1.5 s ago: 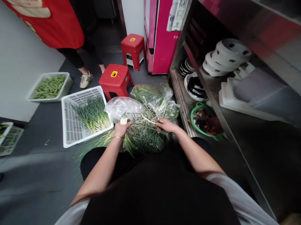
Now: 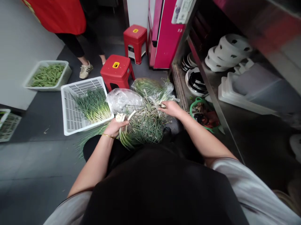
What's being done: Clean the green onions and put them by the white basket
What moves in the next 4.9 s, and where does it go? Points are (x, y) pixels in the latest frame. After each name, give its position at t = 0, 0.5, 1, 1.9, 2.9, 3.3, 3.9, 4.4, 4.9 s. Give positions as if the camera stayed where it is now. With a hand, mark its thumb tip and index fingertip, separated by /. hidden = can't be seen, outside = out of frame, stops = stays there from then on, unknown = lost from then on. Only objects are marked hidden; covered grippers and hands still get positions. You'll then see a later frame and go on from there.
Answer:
bunch of peeled green onions: (121, 127) (123, 129) (128, 120) (128, 121) (128, 125) (131, 123) (131, 122) (126, 122) (129, 125)
few unpeeled green onions: (160, 109) (130, 120) (139, 115) (154, 106) (150, 106) (156, 108) (147, 115) (153, 111) (142, 123)
left hand: (131, 123)/(128, 121) (131, 127)/(130, 122) (134, 117)/(130, 115) (136, 115)/(136, 116) (137, 125)/(136, 122) (140, 123)/(138, 119) (142, 118)/(137, 115) (136, 117)/(133, 117) (138, 122)/(134, 120)
right hand: (160, 108)/(161, 107) (125, 113)/(123, 111) unknown

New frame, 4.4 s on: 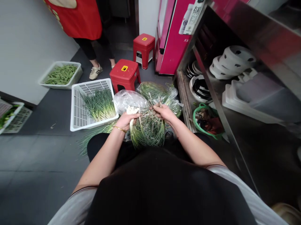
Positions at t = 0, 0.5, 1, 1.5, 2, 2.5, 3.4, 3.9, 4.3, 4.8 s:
bunch of peeled green onions: (132, 119) (134, 122) (132, 126) (137, 119) (123, 113) (108, 106) (142, 127) (131, 125) (136, 124) (135, 126)
few unpeeled green onions: (158, 111) (147, 122) (181, 104) (148, 114) hidden hidden hidden hidden hidden hidden
left hand: (142, 115)/(139, 115) (143, 120)/(139, 118) (140, 127)/(137, 125) (146, 119)/(142, 117) unknown
right hand: (149, 108)/(148, 112) (142, 122)/(145, 125) (178, 91)/(180, 101) (145, 109)/(148, 111) (144, 144)/(145, 145) (150, 120)/(152, 123) (144, 103)/(140, 110) (154, 110)/(152, 111) (143, 123)/(145, 124) (161, 112)/(163, 113)

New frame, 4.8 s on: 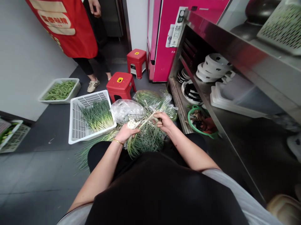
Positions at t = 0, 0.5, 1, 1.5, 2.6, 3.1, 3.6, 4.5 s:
bunch of peeled green onions: (132, 131) (127, 131) (128, 126) (136, 127) (133, 129) (127, 127) (115, 123) (103, 121)
left hand: (141, 131)/(139, 128) (135, 130)/(132, 128) (135, 119)/(132, 118) (144, 125)/(142, 118) (136, 126)/(139, 125) (124, 117)/(126, 117) unknown
right hand: (153, 116)/(157, 117) (158, 108)/(161, 109) (147, 104)/(142, 110) (137, 112)/(137, 115) (135, 108)/(133, 100) (127, 102)/(123, 100) (146, 127)/(148, 132) (137, 129)/(137, 129)

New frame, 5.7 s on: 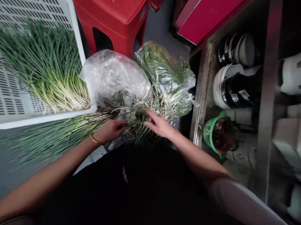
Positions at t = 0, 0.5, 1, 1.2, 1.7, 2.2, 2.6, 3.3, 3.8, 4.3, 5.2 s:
large bunch of unpeeled green onions: (66, 133) (66, 133) (66, 133) (66, 133) (66, 137) (67, 138) (62, 139) (66, 140) (44, 157) hidden hidden
left hand: (127, 128)/(128, 128) (120, 129)/(122, 128) unknown
right hand: (145, 122)/(144, 110) (154, 132)/(152, 129) (137, 134)/(136, 131) (140, 136)/(138, 132) (135, 147)/(135, 145) (137, 148)/(137, 145) (137, 149)/(137, 147) (137, 150)/(138, 148) (136, 158)/(135, 154) unknown

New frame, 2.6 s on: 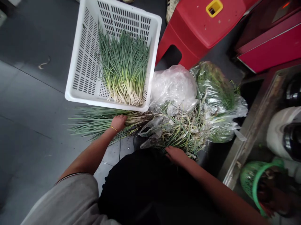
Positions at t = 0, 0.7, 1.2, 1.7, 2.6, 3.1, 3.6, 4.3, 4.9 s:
large bunch of unpeeled green onions: (115, 122) (116, 124) (107, 134) hidden hidden hidden hidden hidden hidden
left hand: (123, 123)/(125, 120) (124, 125)/(126, 122) (108, 133)/(111, 130) unknown
right hand: (168, 156)/(167, 153) (168, 157)/(168, 155) (170, 165)/(168, 161) unknown

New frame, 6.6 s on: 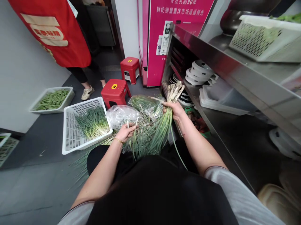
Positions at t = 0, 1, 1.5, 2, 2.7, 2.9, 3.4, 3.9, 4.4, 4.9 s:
large bunch of unpeeled green onions: (169, 109) (154, 113) (151, 114) (155, 111) (151, 114) (145, 120) (150, 123) (141, 129) (144, 123) (157, 109)
small bunch of peeled green onions: (131, 133) (135, 132) (134, 132) (134, 132) (135, 132) (134, 130) (128, 126) (129, 130) (133, 131) (131, 137)
left hand: (138, 126)/(138, 126) (141, 123)/(141, 125) (143, 127)/(141, 127) (142, 126)/(140, 126) (142, 126)/(139, 126) (142, 125)/(141, 126) (132, 116)/(131, 117) (136, 122)/(134, 121) (140, 125)/(137, 125) (137, 139)/(134, 138)
right hand: (160, 105)/(163, 106) (145, 110)/(147, 108) (142, 111)/(146, 112) (149, 105)/(151, 106) (141, 110)/(145, 112) (138, 119)/(142, 118) (140, 123)/(143, 122) (136, 133)/(139, 132) (141, 123)/(143, 123) (149, 111)/(152, 111)

